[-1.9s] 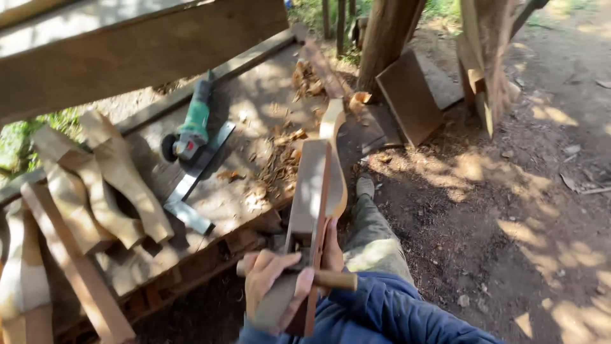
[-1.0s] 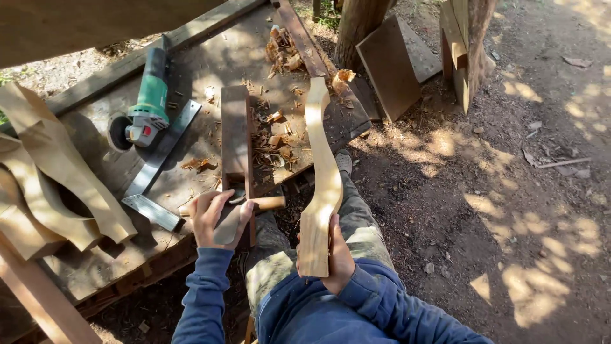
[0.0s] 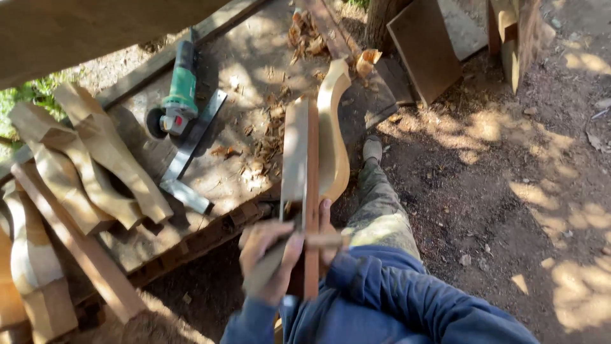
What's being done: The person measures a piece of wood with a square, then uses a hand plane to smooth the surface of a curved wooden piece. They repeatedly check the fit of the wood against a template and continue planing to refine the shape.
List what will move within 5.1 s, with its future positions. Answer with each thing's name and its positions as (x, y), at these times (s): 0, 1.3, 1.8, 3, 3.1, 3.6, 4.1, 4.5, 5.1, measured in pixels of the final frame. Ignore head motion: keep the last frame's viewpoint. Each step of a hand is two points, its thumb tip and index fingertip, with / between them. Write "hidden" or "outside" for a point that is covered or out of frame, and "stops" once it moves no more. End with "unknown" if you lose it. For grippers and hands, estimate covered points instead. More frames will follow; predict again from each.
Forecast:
wooden hand plane: (300, 196) (272, 154) (235, 138) (244, 145) (246, 141) (236, 143) stops
curved wooden leg: (333, 153) (330, 159) (331, 164) (323, 170) (326, 175) (304, 175) (333, 169) (320, 175) (329, 162)
straight reddish wooden strip: (78, 242) (78, 242) (78, 242) (78, 242) (78, 242) (78, 242) (77, 215) (87, 266) (288, 172)
left hand: (298, 241)/(290, 230) (271, 192)/(259, 187) (250, 171)/(231, 164) (240, 197)/(217, 179) (233, 205)/(213, 187) (183, 226)/(164, 219) (132, 250)/(97, 260) (139, 289)/(141, 296) (303, 233)/(299, 219)
right hand: (329, 210)/(297, 225) (340, 208)/(310, 211) (351, 203)/(316, 206) (355, 186)/(312, 200) (356, 194)/(321, 205) (334, 205)/(306, 209) (339, 211)/(322, 217) (335, 211)/(314, 222) (352, 202)/(322, 205)

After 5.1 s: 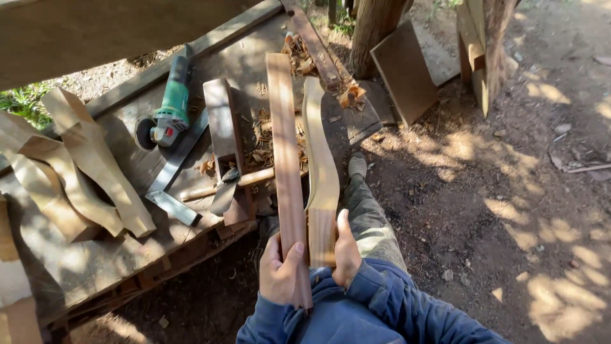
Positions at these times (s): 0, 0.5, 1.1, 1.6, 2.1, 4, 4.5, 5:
wooden hand plane: (226, 153) (226, 153) (226, 153) (226, 153) (226, 153) hidden hidden (266, 164)
curved wooden leg: (323, 172) (330, 169) (330, 168) (327, 169) (339, 173) (345, 170) (343, 152) (338, 149)
straight reddish wooden strip: (288, 180) (303, 175) (304, 175) (93, 251) (74, 266) hidden hidden hidden
left hand: (298, 242)/(292, 229) (307, 240)/(301, 226) (307, 241)/(303, 227) (138, 286)/(121, 293) (115, 278)/(77, 284) unknown
right hand: (346, 211)/(315, 214) (348, 211)/(318, 216) (343, 210)/(315, 216) (353, 207)/(317, 219) (350, 231)/(347, 225) (359, 206)/(355, 216) (346, 143)/(353, 131) (344, 88)/(347, 77)

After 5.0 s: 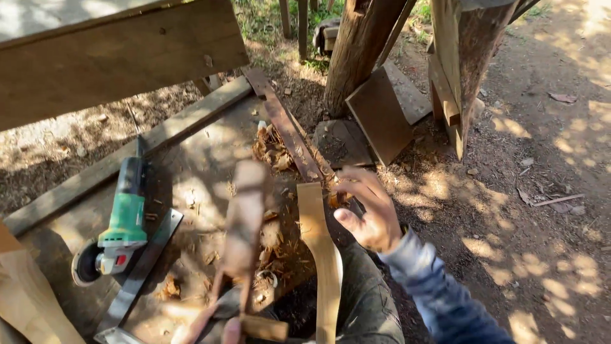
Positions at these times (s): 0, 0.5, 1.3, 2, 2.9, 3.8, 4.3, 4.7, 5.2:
wooden hand plane: (240, 253) (310, 225) (317, 164) (338, 223) (328, 152) (318, 220) (322, 231) (314, 183) (336, 204)
left hand: (239, 316)/(225, 303) (313, 259)/(296, 243) (318, 205)/(303, 188) (334, 269)/(315, 247) (333, 185)/(310, 168) (318, 252)/(295, 234) (321, 259)/(298, 240) (319, 228)/(294, 212) (327, 245)/(306, 221)
right hand: (334, 213)/(336, 185) (318, 153)/(319, 152) (326, 114)/(327, 116) (345, 164)/(339, 159) (335, 110)/(330, 112) (312, 174)/(308, 171) (315, 187)/(308, 187) (309, 156)/(306, 160) (329, 168)/(325, 165)

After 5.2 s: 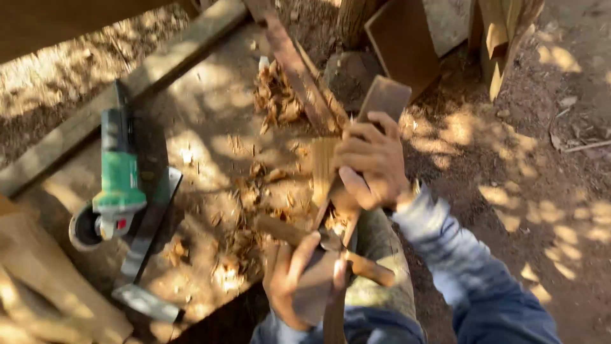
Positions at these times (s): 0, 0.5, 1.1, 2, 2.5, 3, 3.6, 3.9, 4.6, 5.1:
wooden hand plane: (347, 203) (340, 186) (326, 210) (281, 238) (259, 252) (337, 225) (328, 189) (313, 249) (409, 269) (492, 274)
metal try square: (143, 244) (143, 244) (143, 244) (143, 244) (143, 244) (143, 244) (143, 244) (143, 244) (143, 244) (160, 265)
left hand: (338, 259)/(315, 232) (335, 244)/(310, 213) (322, 263)/(310, 245) unknown
right hand: (341, 171)/(336, 165) (330, 172)/(330, 161) (319, 182)/(318, 185) (395, 292)/(387, 279) (362, 243)/(361, 215) (342, 164)/(340, 164) (332, 137)/(331, 141) (324, 268)/(317, 251) (483, 258)/(401, 232) (537, 289)/(470, 249)

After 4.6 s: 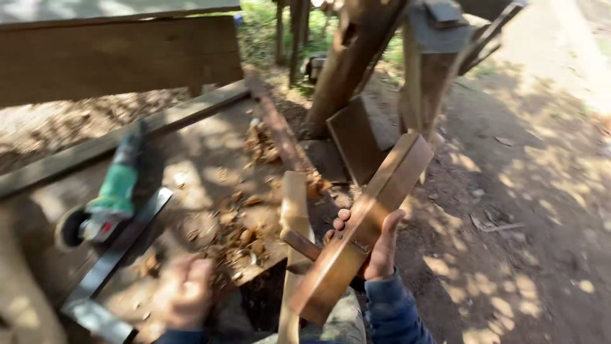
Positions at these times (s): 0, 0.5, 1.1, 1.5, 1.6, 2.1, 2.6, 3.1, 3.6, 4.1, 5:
wooden hand plane: (361, 227) (424, 251) (401, 262) (395, 256) (396, 257) (387, 257) (372, 263) (373, 267) (363, 273) (361, 275) (366, 268)
metal try square: (110, 263) (153, 237) (337, 252) (359, 236) (363, 235) (357, 232) (332, 233) (329, 235) (319, 237) (317, 241) (328, 250)
left hand: (202, 266)/(205, 259) (137, 257)/(125, 258) (311, 277)/(308, 268) (325, 271)/(324, 259) (327, 272)/(324, 260) (326, 271)/(320, 264) (345, 288)/(339, 280) (338, 292)/(332, 287) (334, 304)/(332, 293) (333, 312)/(332, 301) (332, 306)/(329, 300)
right hand: (408, 213)/(355, 202) (451, 254)/(409, 237) (431, 247)/(385, 246) (427, 242)/(381, 244) (427, 242)/(380, 243) (416, 244)/(376, 245) (397, 249)/(361, 255) (398, 252)/(358, 257) (386, 255)/(351, 263) (381, 255)/(350, 263) (386, 255)/(353, 273)

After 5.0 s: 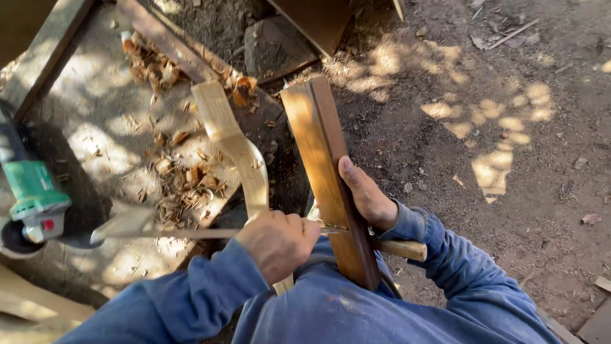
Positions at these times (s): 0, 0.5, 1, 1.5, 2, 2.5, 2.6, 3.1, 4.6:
wooden hand plane: (331, 183) (328, 187) (325, 191) (324, 190) (326, 190) (324, 191) (325, 188) (356, 174) (350, 184)
metal try square: (191, 233) (196, 225) (198, 238) (206, 245) (211, 241) (213, 241) (211, 241) (129, 272) (267, 171)
left hand: (300, 238)/(295, 234) (303, 237)/(297, 233) (304, 241)/(298, 233) (307, 239)/(301, 230) (312, 239)/(308, 229) (313, 238)/(308, 227) (313, 235)/(307, 226) (263, 224)/(259, 219) (330, 204)/(325, 203)
right hand: (348, 163)/(321, 192) (344, 168)/(317, 193) (335, 169)/(314, 190) (333, 167)/(312, 189) (330, 163)/(313, 186) (331, 162)/(312, 185) (331, 162)/(313, 187) (371, 147)/(336, 161) (350, 159)/(344, 177)

